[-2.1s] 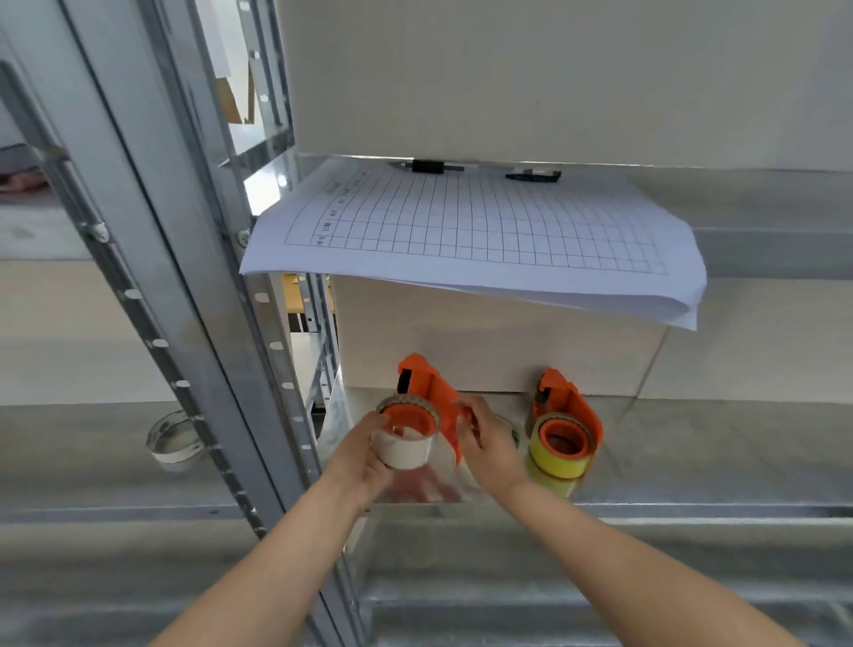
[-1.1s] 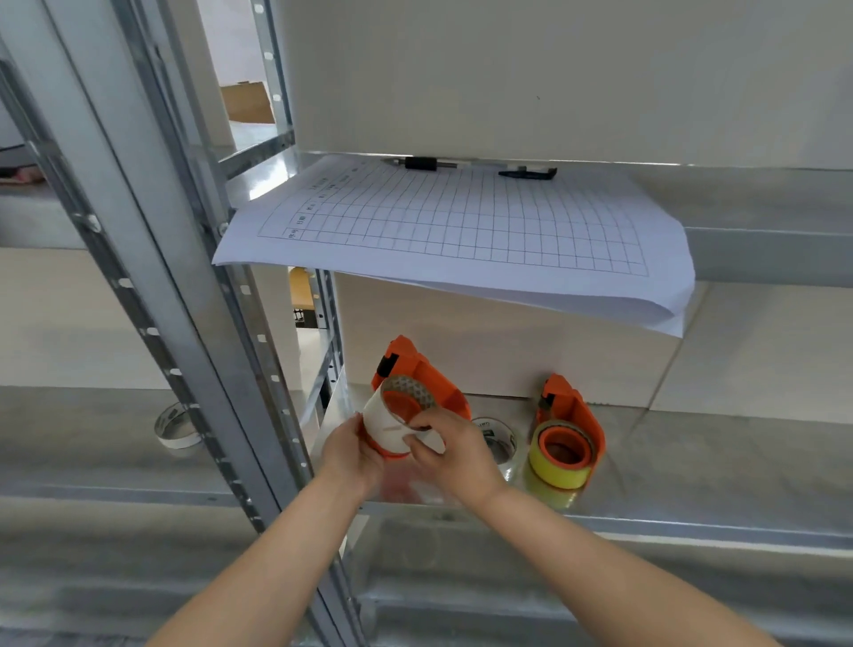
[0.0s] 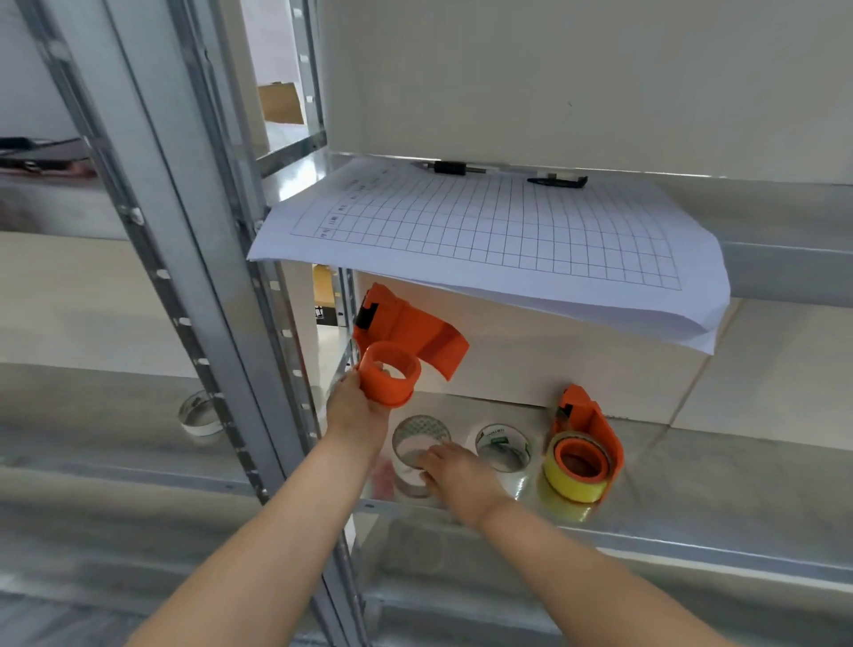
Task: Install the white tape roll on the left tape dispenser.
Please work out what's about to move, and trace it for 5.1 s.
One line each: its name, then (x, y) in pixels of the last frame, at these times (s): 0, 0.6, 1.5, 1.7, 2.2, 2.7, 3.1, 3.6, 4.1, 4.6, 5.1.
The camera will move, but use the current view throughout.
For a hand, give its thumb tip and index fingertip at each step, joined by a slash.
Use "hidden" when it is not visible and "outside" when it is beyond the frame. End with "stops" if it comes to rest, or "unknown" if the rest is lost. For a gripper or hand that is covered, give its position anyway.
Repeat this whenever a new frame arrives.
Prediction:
orange tape dispenser: (404, 344) (415, 353) (408, 372) (403, 370) (437, 353) (434, 402) (446, 441) (445, 410) (437, 404) (450, 394) (444, 403)
thin white tape roll: (420, 448) (407, 479) stops
clear tape roll with green label: (503, 455) (493, 450) (452, 366) (428, 382) (421, 398) (414, 404) (422, 406) (417, 406) (400, 428) (407, 443) (394, 432)
left hand: (357, 366)/(368, 355) (366, 377)/(381, 366) (364, 364)/(395, 368) (372, 353)/(410, 364) (428, 384)/(433, 375) (438, 404)/(424, 375) (461, 418)/(413, 362) (447, 431)/(409, 367) (444, 452)/(407, 389) (449, 471)/(417, 399) (427, 437)/(385, 384)
right hand: (424, 468)/(416, 452) (464, 460)/(477, 417) (460, 372)/(452, 373) (435, 394)/(427, 388) (413, 412)/(428, 396) (433, 388)/(438, 358) (422, 364)/(422, 373) (444, 330)/(445, 343) (465, 309)/(462, 321) (451, 374)/(445, 393) (455, 399)/(440, 401)

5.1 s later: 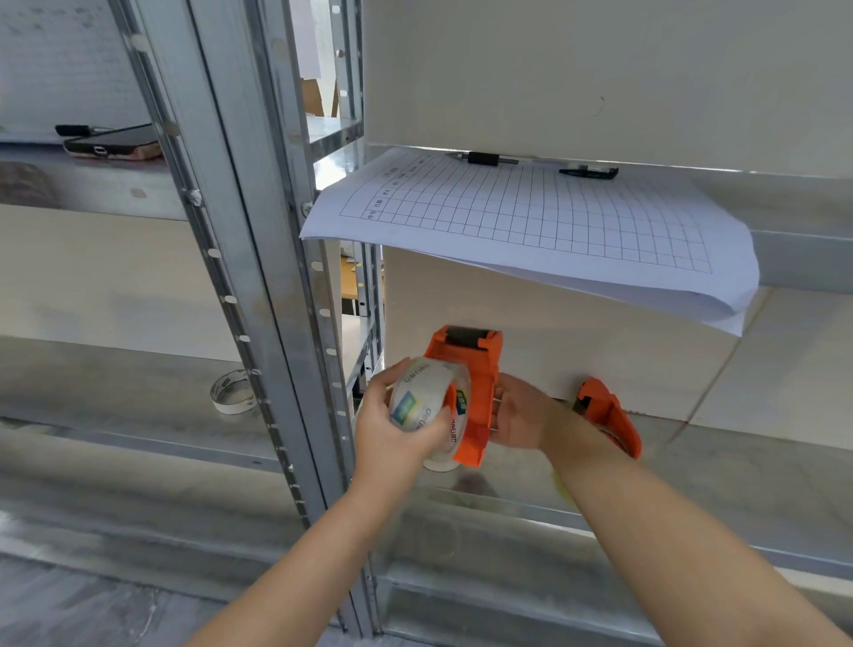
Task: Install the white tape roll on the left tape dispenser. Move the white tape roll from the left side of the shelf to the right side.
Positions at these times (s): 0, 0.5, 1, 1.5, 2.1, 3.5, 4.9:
orange tape dispenser: (468, 387) (475, 384) (516, 384) (529, 411) (523, 415) (521, 439) hidden
thin white tape roll: (441, 464) (441, 464) (441, 464) (441, 464) (441, 464) (562, 368) hidden
clear tape roll with green label: (428, 404) (442, 401) (499, 418) (517, 442) (512, 446) (512, 461) hidden
left hand: (454, 415)/(415, 364) (441, 390)/(418, 379) (477, 406)/(472, 433) (497, 426)/(484, 431) (495, 429)/(470, 414) (523, 411)/(519, 379) outside
right hand: (476, 385)/(461, 388) (484, 375)/(446, 375) (522, 397)/(520, 388) (544, 426)/(537, 417) (543, 427)/(543, 420) (523, 420)/(547, 387) outside

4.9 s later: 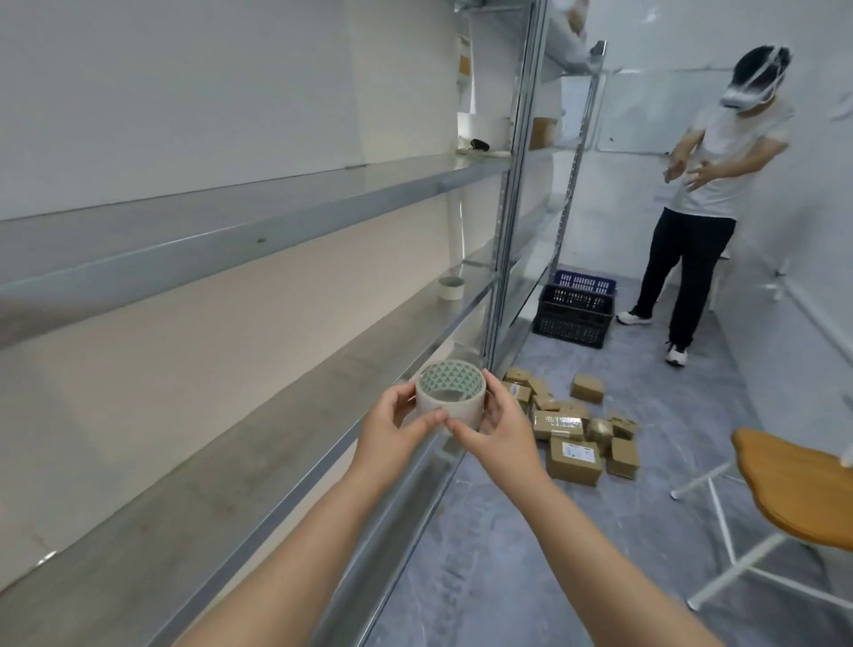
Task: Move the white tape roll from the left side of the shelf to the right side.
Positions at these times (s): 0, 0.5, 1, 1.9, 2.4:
thin white tape roll: (450, 394) (483, 307) (479, 280) (483, 252) (471, 265)
left hand: (444, 414)/(428, 386) (478, 325)/(466, 309) (476, 294)/(464, 285) (485, 264)/(467, 261) (468, 274)/(454, 272)
right hand: (444, 425)/(473, 371) (476, 327)/(497, 298) (476, 293)/(490, 276) (482, 268)/(480, 254) (473, 280)/(468, 267)

